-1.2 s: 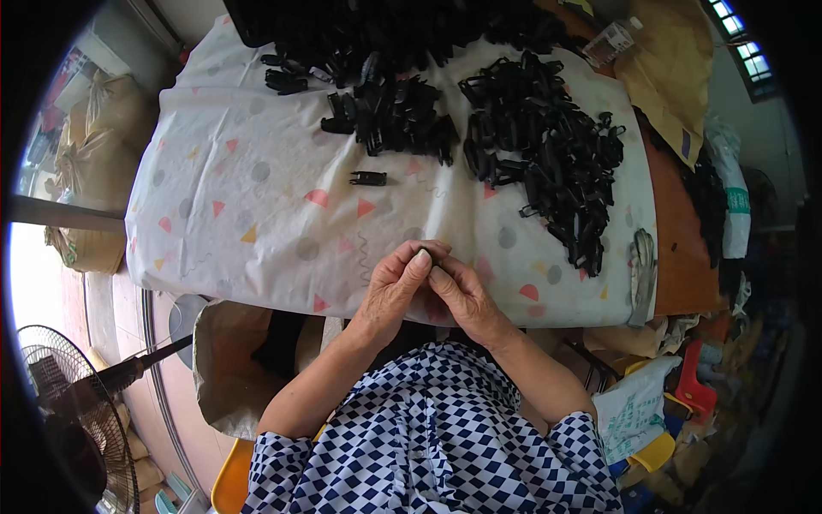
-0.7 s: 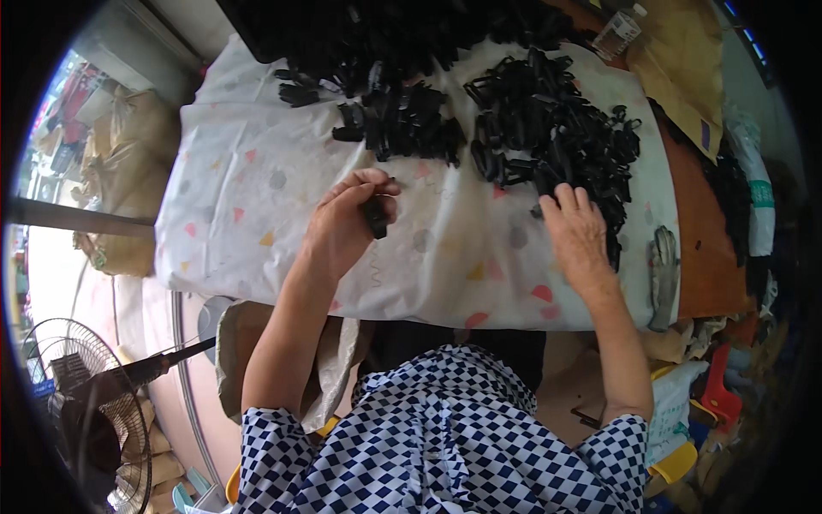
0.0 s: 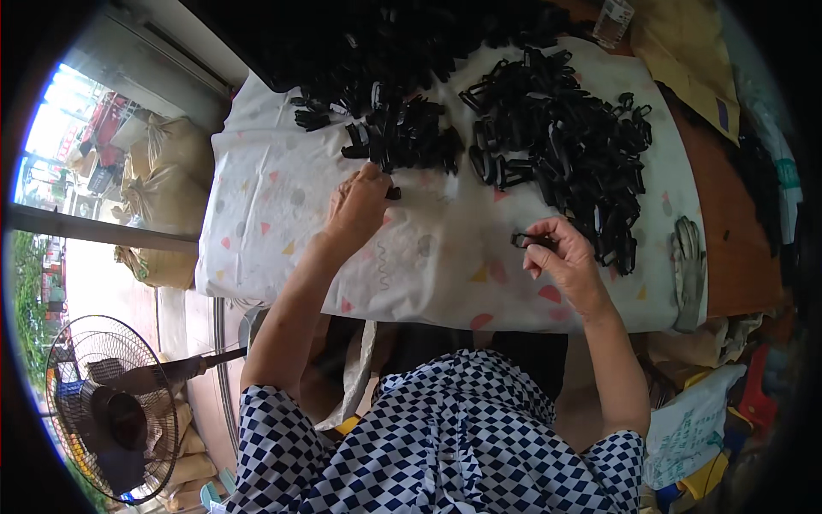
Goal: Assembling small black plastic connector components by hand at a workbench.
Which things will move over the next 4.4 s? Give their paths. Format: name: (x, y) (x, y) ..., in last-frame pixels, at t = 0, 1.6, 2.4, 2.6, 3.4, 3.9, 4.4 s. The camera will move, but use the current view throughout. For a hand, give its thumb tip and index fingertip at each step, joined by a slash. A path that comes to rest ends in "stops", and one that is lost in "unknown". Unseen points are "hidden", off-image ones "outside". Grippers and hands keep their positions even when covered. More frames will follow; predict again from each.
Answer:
black plastic connector shell: (390, 193) (439, 284) (399, 292) (383, 298) hidden hidden hidden
black plastic loop clip: (533, 240) (455, 282) (414, 297) (394, 307) hidden hidden hidden
left hand: (389, 199)/(385, 186) (441, 296)/(441, 276) (404, 308)/(407, 287) (383, 305)/(399, 295) (339, 279)/(335, 259) (446, 135)/(430, 115) (436, 259)/(438, 233)
right hand: (531, 249)/(529, 235) (455, 280)/(463, 275) (414, 286)/(404, 295) (393, 300)/(373, 304) (530, 181)/(524, 166) (524, 197)/(526, 196) (497, 240)/(505, 230)

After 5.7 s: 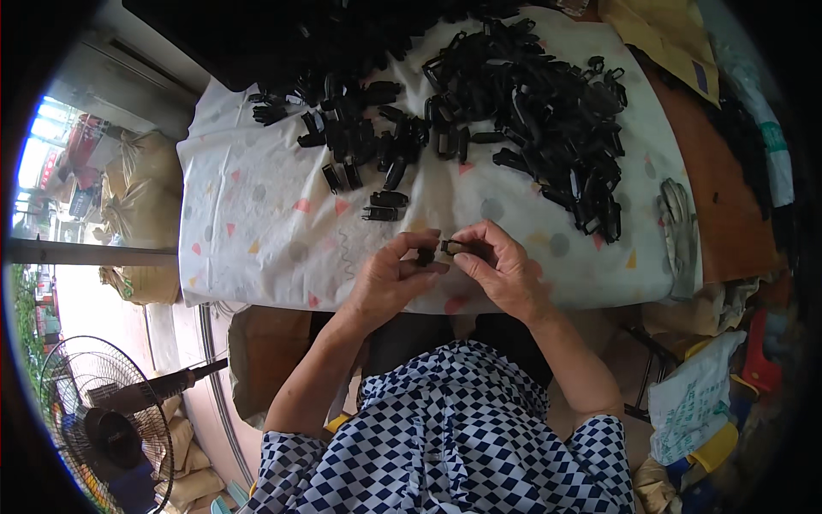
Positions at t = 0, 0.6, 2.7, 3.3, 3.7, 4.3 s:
black plastic connector shell: (380, 213) (380, 213) (384, 217) (391, 225) (414, 247) (427, 256)
black plastic loop clip: (510, 161) (510, 161) (507, 161) (508, 151) (471, 238) (451, 251)
left hand: (433, 271)/(435, 242) (433, 264)/(437, 237) (376, 232)/(374, 214) (393, 240)/(386, 220) (430, 259)/(428, 231) (440, 265)/(439, 240)
right hand: (457, 257)/(458, 241) (455, 259)/(453, 246) (523, 183)/(522, 160) (509, 168)/(512, 142) (462, 233)/(469, 229) (457, 245)/(463, 239)

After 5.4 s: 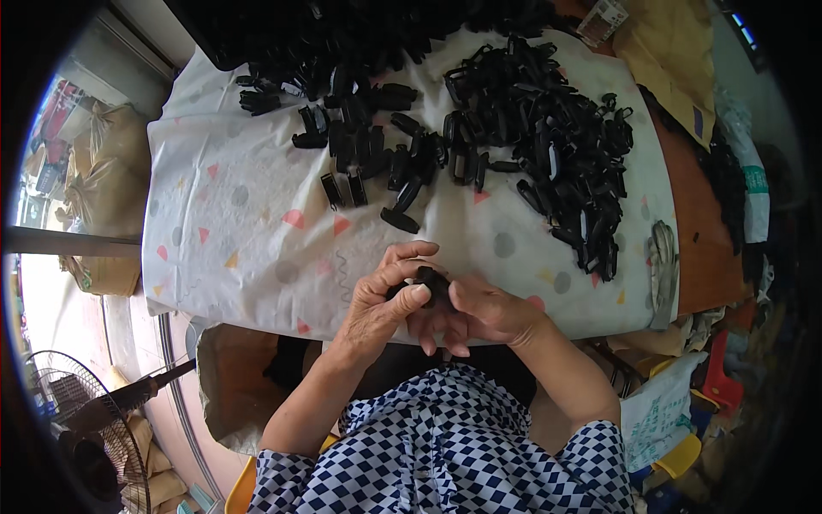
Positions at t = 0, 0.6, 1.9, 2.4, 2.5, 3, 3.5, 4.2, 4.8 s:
black plastic connector shell: (399, 220) (399, 220) (436, 271) (435, 279) (436, 278) (436, 279) (438, 287) (409, 351) (308, 372)
black plastic loop clip: hidden hidden (497, 244) (464, 267) (463, 269) (468, 272) (473, 283) (427, 346) (321, 381)
left hand: (430, 291)/(441, 275) (376, 222)/(371, 221) (443, 282)/(438, 259) (441, 287)/(438, 265) (440, 288)/(437, 266) (441, 291)/(439, 266) (442, 298)/(444, 276) (412, 359)/(408, 341) (307, 380)/(315, 363)
right hand: (454, 286)/(400, 281) (460, 185)/(474, 170) (496, 246)/(500, 236) (474, 277)/(466, 256) (474, 281)/(464, 258) (469, 283)/(468, 263) (464, 295)/(464, 281) (424, 349)/(426, 343) (318, 374)/(330, 394)

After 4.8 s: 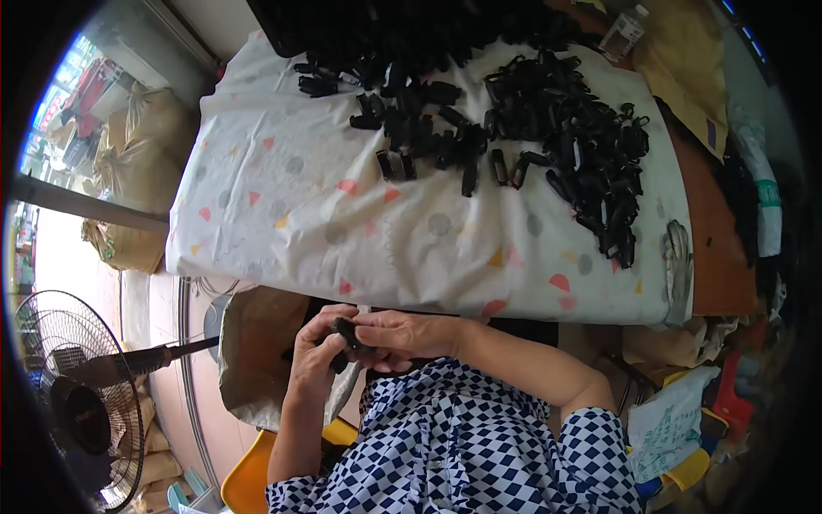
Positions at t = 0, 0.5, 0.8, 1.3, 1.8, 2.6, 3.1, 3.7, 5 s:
black plastic connector shell: (469, 177) (469, 177) (469, 177) (462, 189) (430, 227) (447, 264) (472, 276) (511, 240) hidden
black plastic loop clip: (519, 172) (519, 172) (519, 172) (516, 163) (459, 225) (465, 264) (484, 276) (516, 255) hidden
black plastic loop clip: (498, 167) (498, 167) (498, 167) (498, 167) (498, 167) (498, 167) (498, 167) (498, 167) (492, 225)
black plastic connector shell: (384, 164) (384, 164) (384, 164) (384, 164) (384, 164) (384, 164) (384, 164) (384, 164) (435, 234)
left hand: (342, 339)/(350, 326) (294, 332)/(286, 317) (396, 234)/(410, 217) (451, 199)/(454, 186) (438, 242)/(437, 222) (447, 277)/(453, 247) (464, 290)/(467, 270) (512, 250)/(514, 239) (444, 246)/(447, 223)
right hand: (355, 331)/(361, 358) (388, 322)/(380, 296) (535, 180)/(524, 167) (519, 182)/(515, 165) (478, 222)/(457, 222) (468, 266)/(462, 269) (479, 279)/(471, 284) (527, 248)/(481, 255) (497, 225)/(485, 221)

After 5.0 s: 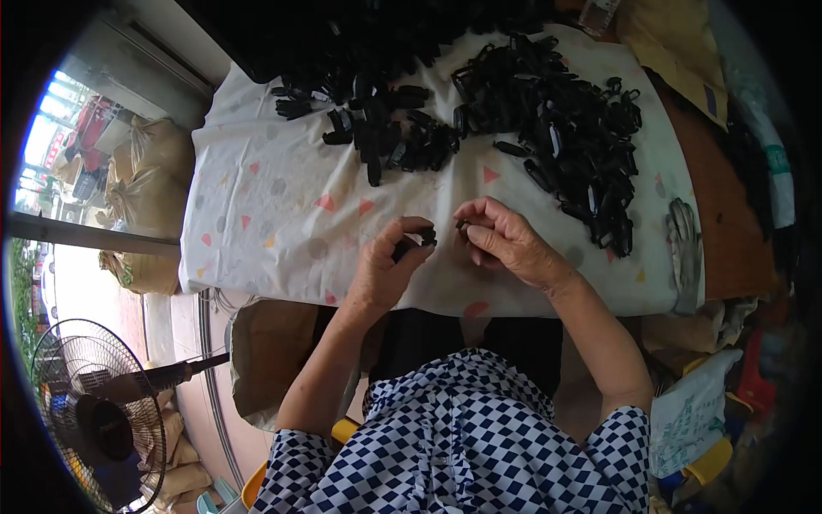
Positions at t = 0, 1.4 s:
black plastic loop clip: (464, 227) (444, 265)
black plastic connector shell: (415, 240) (433, 251)
left hand: (424, 252)/(425, 228) (432, 262)/(435, 251)
right hand: (470, 227)/(460, 223) (453, 247)/(426, 266)

